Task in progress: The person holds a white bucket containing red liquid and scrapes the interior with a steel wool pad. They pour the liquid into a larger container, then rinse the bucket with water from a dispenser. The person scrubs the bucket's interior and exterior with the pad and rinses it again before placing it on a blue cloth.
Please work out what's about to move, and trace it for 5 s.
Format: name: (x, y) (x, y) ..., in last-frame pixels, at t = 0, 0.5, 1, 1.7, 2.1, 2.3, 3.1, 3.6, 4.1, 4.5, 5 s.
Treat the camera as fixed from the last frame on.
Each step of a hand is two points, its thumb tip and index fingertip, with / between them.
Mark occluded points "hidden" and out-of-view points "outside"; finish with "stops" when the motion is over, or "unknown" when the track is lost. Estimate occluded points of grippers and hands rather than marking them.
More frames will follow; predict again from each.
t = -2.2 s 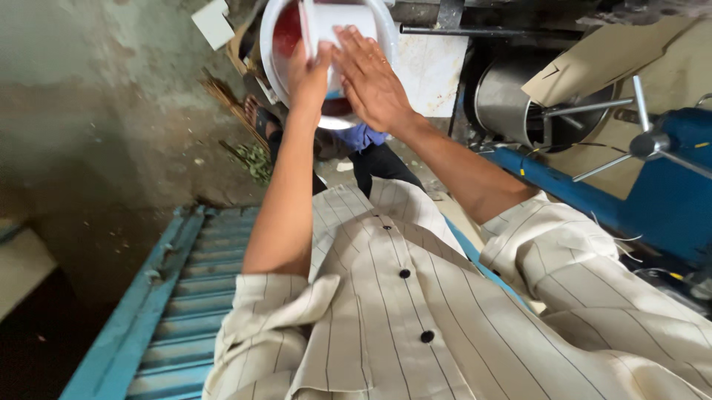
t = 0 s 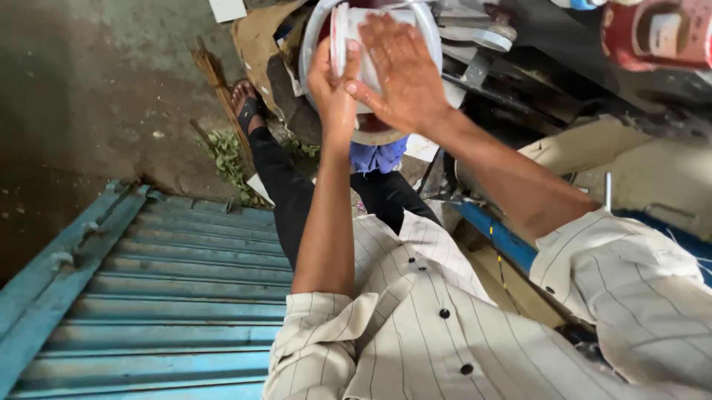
small white plastic bucket: (373, 61) (370, 64) (375, 70) (380, 94) (384, 72) (384, 77) (394, 85) (406, 94) (378, 98) (379, 82) (386, 67)
left hand: (351, 53)/(350, 47) (354, 54)/(340, 48) (343, 56)/(346, 63) (329, 54)/(342, 72) (324, 64)/(342, 74) (331, 72)/(350, 54) (333, 54)/(341, 44) (362, 64)/(356, 64) (418, 100)/(400, 83) (430, 145)/(435, 123) (394, 18)/(406, 23)
right hand: (350, 87)/(367, 24) (343, 49)/(348, 18) outside (370, 19)/(368, 18) (383, 92)/(383, 53) (359, 88)/(356, 68) (369, 142)/(374, 84) (400, 172)/(416, 130) (437, 56)/(429, 58) (429, 76)/(433, 56) (422, 95)/(430, 82)

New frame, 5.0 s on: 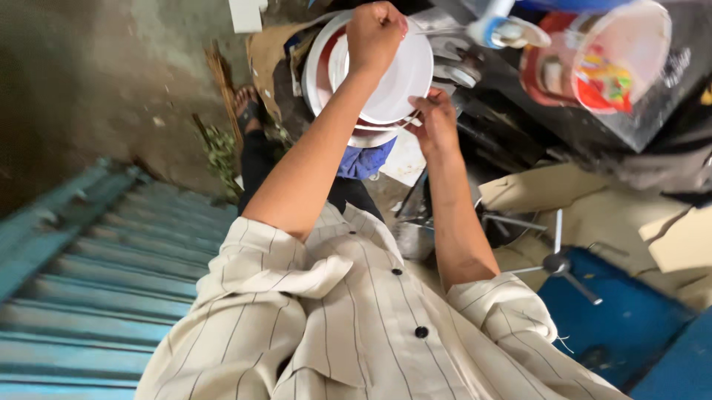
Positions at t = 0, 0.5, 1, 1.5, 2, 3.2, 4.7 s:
small white plastic bucket: (384, 73) (408, 61) (412, 54) (404, 72) (395, 57) (389, 66) (378, 82)
white dispenser tap lever: (523, 33) (523, 33) (523, 33) (523, 33) (607, 32) (500, 29) (500, 29)
left hand: (393, 28)/(402, 32) (409, 25)/(419, 18) (417, 16)/(416, 31) (431, 25)/(432, 20) (518, 23)/outside (372, 48)/(353, 15) (356, 62)/(331, 64)
right hand: (412, 99)/(420, 90) (415, 98)/(424, 99) (421, 94)/(432, 92) (423, 102)/(441, 84) (410, 89)/(421, 83) (404, 94)/(414, 89) (361, 125)/(359, 130)

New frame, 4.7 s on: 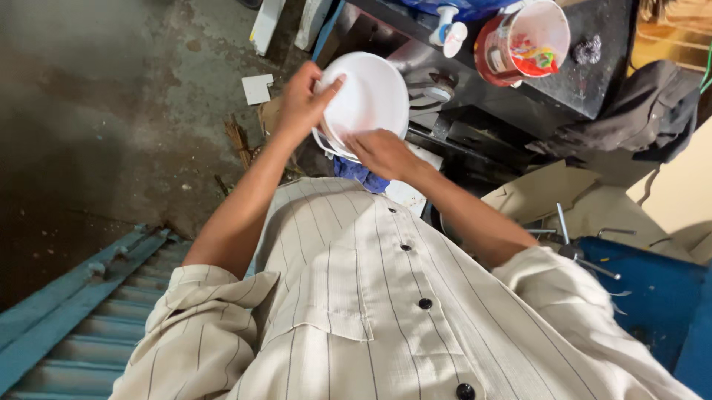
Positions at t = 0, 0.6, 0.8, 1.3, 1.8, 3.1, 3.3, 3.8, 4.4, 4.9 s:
small white plastic bucket: (362, 100) (385, 79) (384, 93) (369, 98) (379, 75) (391, 113) (374, 102) (332, 101) (353, 95) (392, 75)
left hand: (339, 84)/(318, 89) (358, 78)/(333, 78) (352, 88)/(335, 85) (356, 61)/(331, 73) (356, 78)/(327, 64) (387, 87)/(382, 66) (360, 77)/(350, 59) (317, 74)/(315, 63) (328, 53)/(325, 62) (338, 74)/(345, 80)
right hand: (350, 140)/(351, 146) (371, 135)/(378, 133) (368, 149)/(365, 143) (398, 149)/(399, 139) (367, 144)/(371, 131) (366, 127)/(367, 121) (357, 122)/(350, 116) (389, 84)/(386, 83) (392, 101)/(400, 92) (375, 96)/(399, 92)

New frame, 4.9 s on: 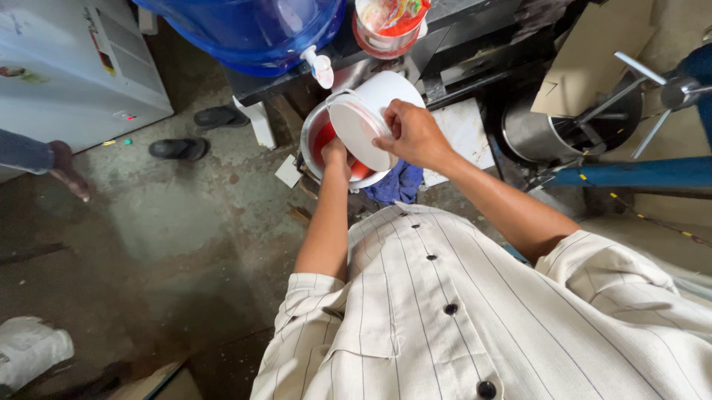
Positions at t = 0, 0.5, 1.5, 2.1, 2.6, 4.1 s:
left hand: (338, 135)/(346, 134) (362, 132)/(360, 134) (319, 134)/(347, 131) (347, 148)/(334, 137) (371, 152)/(344, 140) (358, 163)/(337, 169)
right hand: (376, 144)/(390, 125) (374, 156)/(386, 137) (389, 156)/(400, 137) (419, 166)/(426, 145) (419, 158)/(427, 137) (427, 150)/(443, 142)

